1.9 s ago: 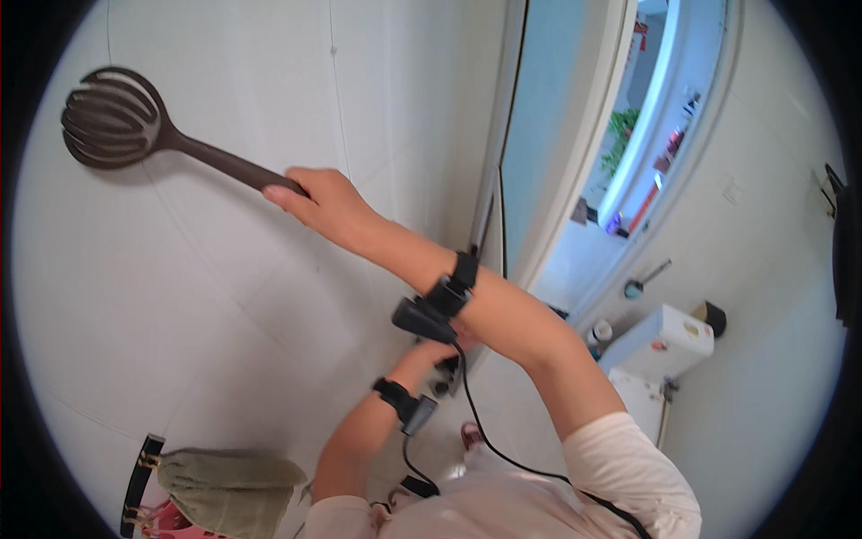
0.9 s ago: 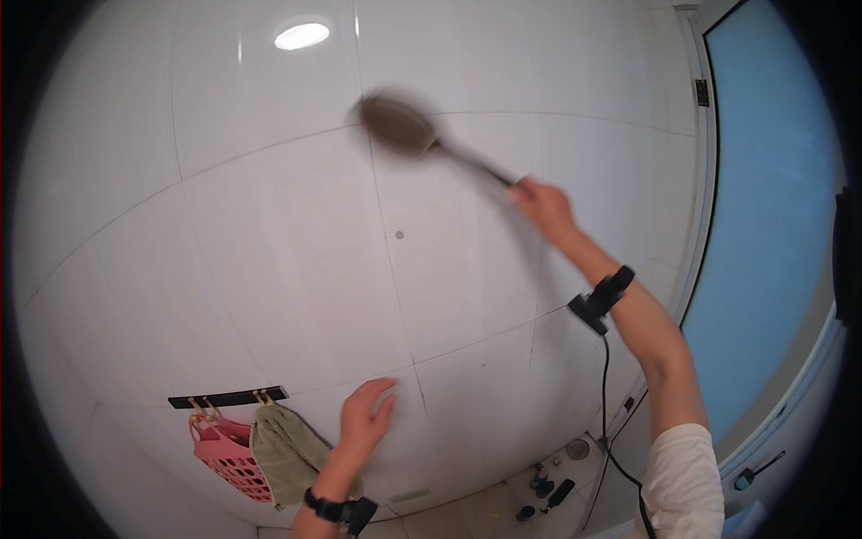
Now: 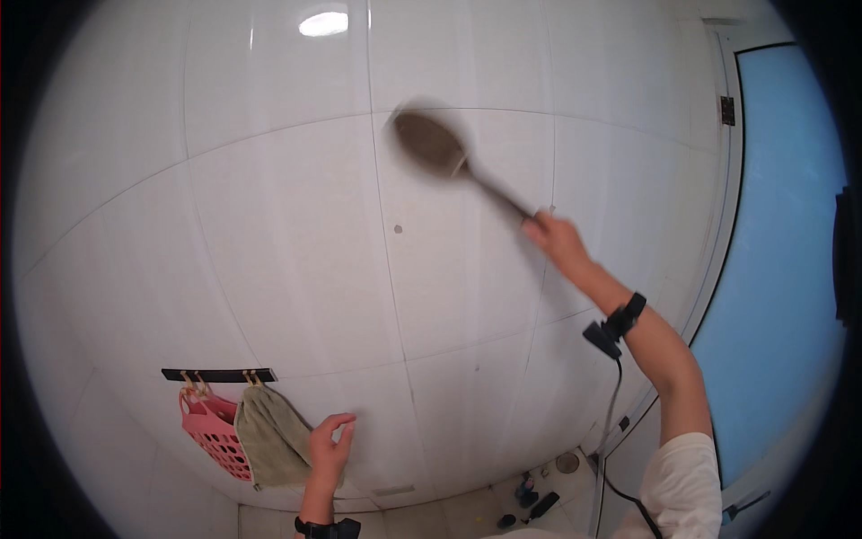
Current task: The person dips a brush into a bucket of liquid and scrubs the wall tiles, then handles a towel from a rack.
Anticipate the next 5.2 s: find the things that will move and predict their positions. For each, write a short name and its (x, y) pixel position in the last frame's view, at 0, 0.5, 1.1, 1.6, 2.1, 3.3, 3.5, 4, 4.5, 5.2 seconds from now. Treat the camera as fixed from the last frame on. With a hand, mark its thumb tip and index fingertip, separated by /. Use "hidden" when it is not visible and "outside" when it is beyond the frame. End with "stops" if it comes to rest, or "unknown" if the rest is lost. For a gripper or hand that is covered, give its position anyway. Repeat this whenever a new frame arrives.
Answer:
brown long-handled scrub brush: (469, 170) (589, 41) (458, 1) (415, 24) (397, 4) (426, 227) (496, 30) (390, 302) (333, 251) (341, 346)
left hand: (349, 425)/(350, 418) (335, 451)/(333, 444) (321, 443)/(323, 437) (291, 445)/(293, 441) (294, 443)/(294, 438) (309, 437)/(310, 434) (317, 436)/(318, 432) (308, 447)/(307, 443) (314, 446)/(313, 441) (299, 451)/(299, 447)
right hand: (529, 225)/(542, 229) (581, 89)/(583, 114) (496, 56)/(507, 88) (470, 79)/(492, 97) (445, 57)/(465, 83) (498, 218)/(516, 204) (533, 93)/(549, 112) (455, 275)/(466, 254) (411, 220)/(426, 202) (398, 333)/(412, 313)

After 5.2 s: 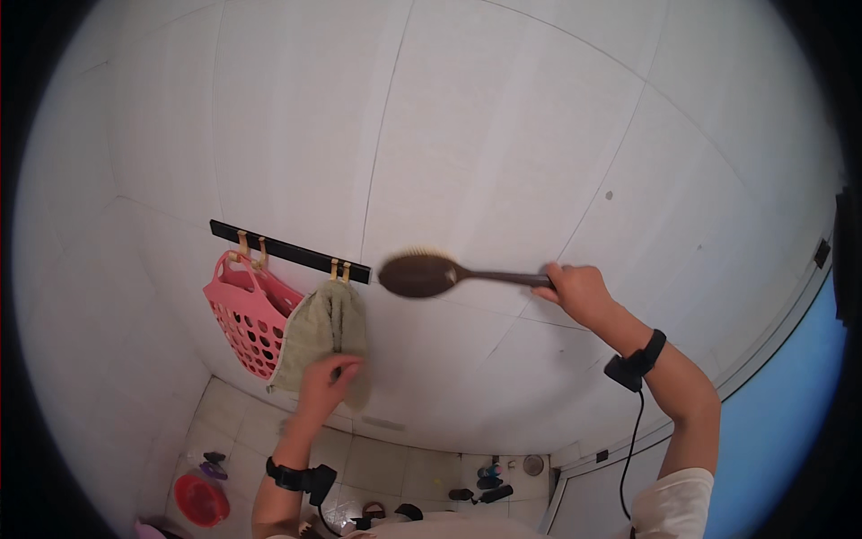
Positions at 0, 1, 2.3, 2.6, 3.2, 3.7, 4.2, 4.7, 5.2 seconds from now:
brown long-handled scrub brush: (466, 274) (694, 123) (704, 159) (593, 289) (599, 293) (712, 199) (625, 253) (660, 201) (645, 93)
left hand: (358, 370)/(358, 365) (361, 380)/(363, 374) (426, 338)/(435, 314) (593, 318)/(632, 297) (638, 318)/(630, 308) (659, 342)/(651, 326) (644, 311)/(638, 308) (661, 256)/(657, 271) (614, 106)/(589, 117)
right hand: (539, 288)/(558, 275) (683, 207)/(683, 224) (701, 233)/(705, 247) (640, 310)/(653, 304) (639, 316)/(646, 314) (712, 260)/(713, 269) (639, 318)/(639, 312) (643, 301)/(642, 285) (687, 337)/(688, 330)

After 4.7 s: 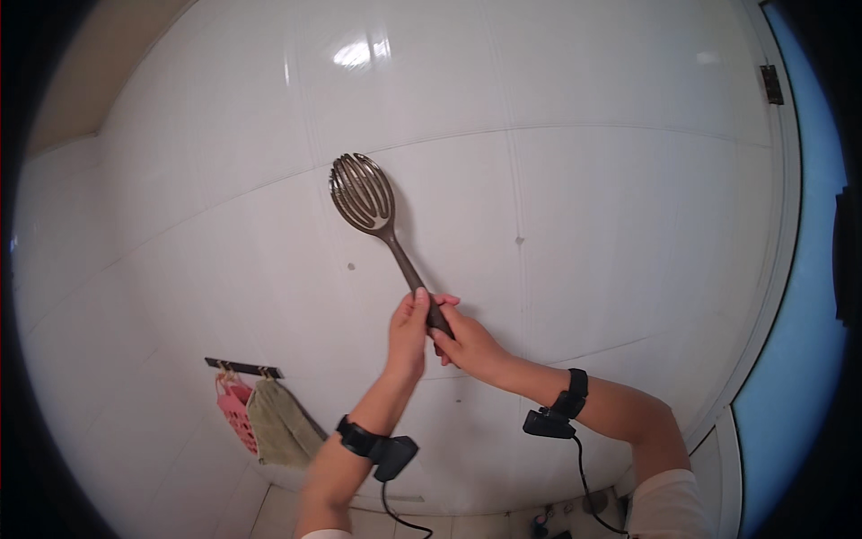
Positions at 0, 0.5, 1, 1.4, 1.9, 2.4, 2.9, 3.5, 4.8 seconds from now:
brown long-handled scrub brush: (391, 241) (343, 167) (341, 78) (333, 71) (258, 129) (309, 69) (250, 162) (234, 202) (385, 89)
left hand: (418, 287)/(440, 300) (305, 208)/(298, 228) (342, 111)/(361, 134) (361, 127)/(342, 113) (272, 159)/(262, 151) (305, 119)/(296, 100) (263, 200)/(253, 194) (245, 223)/(239, 222) (387, 118)/(381, 109)
right hand: (436, 334)/(435, 319) (580, 340)/(582, 330) (432, 247)/(438, 242) (354, 174)/(351, 189) (499, 244)/(501, 235) (524, 301)/(522, 285) (553, 280)/(552, 271) (537, 235)/(537, 217) (629, 295)/(634, 280)

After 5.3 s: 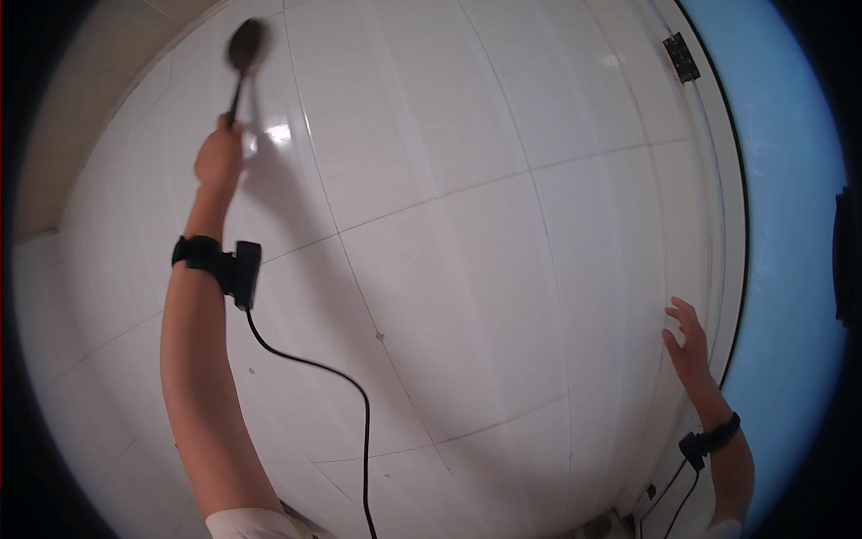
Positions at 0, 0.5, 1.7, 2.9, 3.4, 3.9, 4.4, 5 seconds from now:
brown long-handled scrub brush: (241, 78) (442, 175) (444, 396) (497, 332) (287, 279) (311, 281) (450, 459) (489, 499)
left hand: (244, 126)/(236, 122) (363, 232)/(374, 190) (363, 420)/(386, 393) (413, 371)/(434, 343) (279, 379)/(266, 345) (285, 380)/(282, 347) (375, 488)/(398, 463) (445, 536)/(442, 515)
right hand: (666, 336)/(671, 310) (643, 337)/(645, 306) (646, 353)/(643, 321) (646, 354)/(643, 338) (648, 339)/(645, 309) (640, 338)/(637, 309) (640, 364)/(638, 339) (616, 438)/(611, 437)

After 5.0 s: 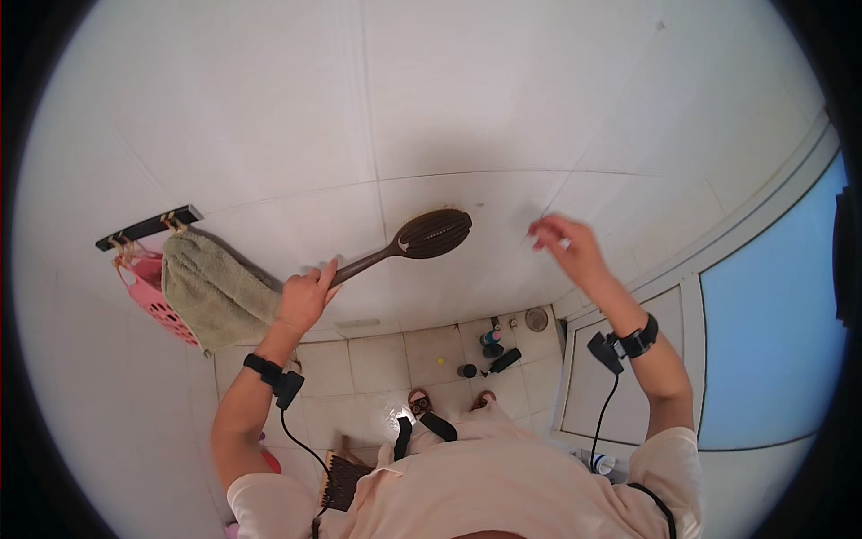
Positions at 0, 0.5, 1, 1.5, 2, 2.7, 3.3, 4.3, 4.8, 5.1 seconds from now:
brown long-handled scrub brush: (389, 252) (403, 249) (426, 184) (376, 249) (382, 285) (474, 256) (541, 240) (570, 197) (570, 231) (607, 159)
left hand: (336, 288)/(334, 262) (404, 305)/(395, 297) (484, 247)/(480, 239) (435, 262)/(445, 257) (413, 278)/(432, 282) (522, 251)/(532, 259) (584, 232)/(592, 242) (616, 206)/(624, 214) (615, 225)/(628, 231) (649, 195)/(654, 200)
right hand: (540, 236)/(536, 232) (429, 327)/(421, 311) (481, 262)/(473, 254) (456, 279)/(451, 271) (437, 287)/(439, 286) (540, 268)/(546, 268) (596, 249)/(600, 250) (626, 222)/(631, 218) (630, 237)/(636, 233) (651, 213)/(646, 211)

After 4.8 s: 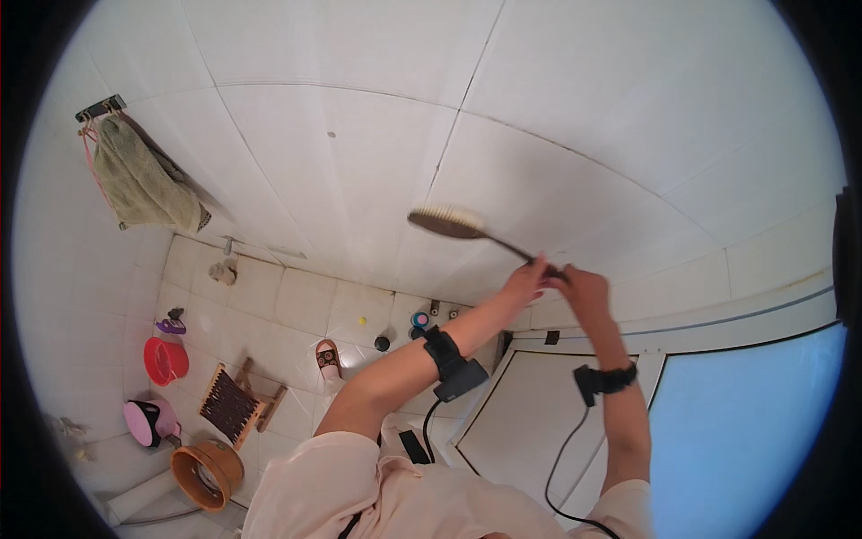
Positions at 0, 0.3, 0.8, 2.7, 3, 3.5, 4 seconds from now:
brown long-handled scrub brush: (488, 236) (568, 174) (513, 201) (594, 200) (647, 226) (748, 189) (793, 127)
left hand: (543, 256)/(558, 271) (597, 239)/(603, 250) (566, 246)/(575, 255) (299, 252)/(302, 246) (287, 252)/(289, 249) (300, 230)/(303, 225) (348, 234)/(352, 228)
right hand: (555, 279)/(567, 279) (593, 264)/(590, 259) (573, 269)/(577, 258) (532, 245)/(489, 254) (601, 257)/(558, 261) (697, 219)/(653, 224) (762, 189)/(729, 206)

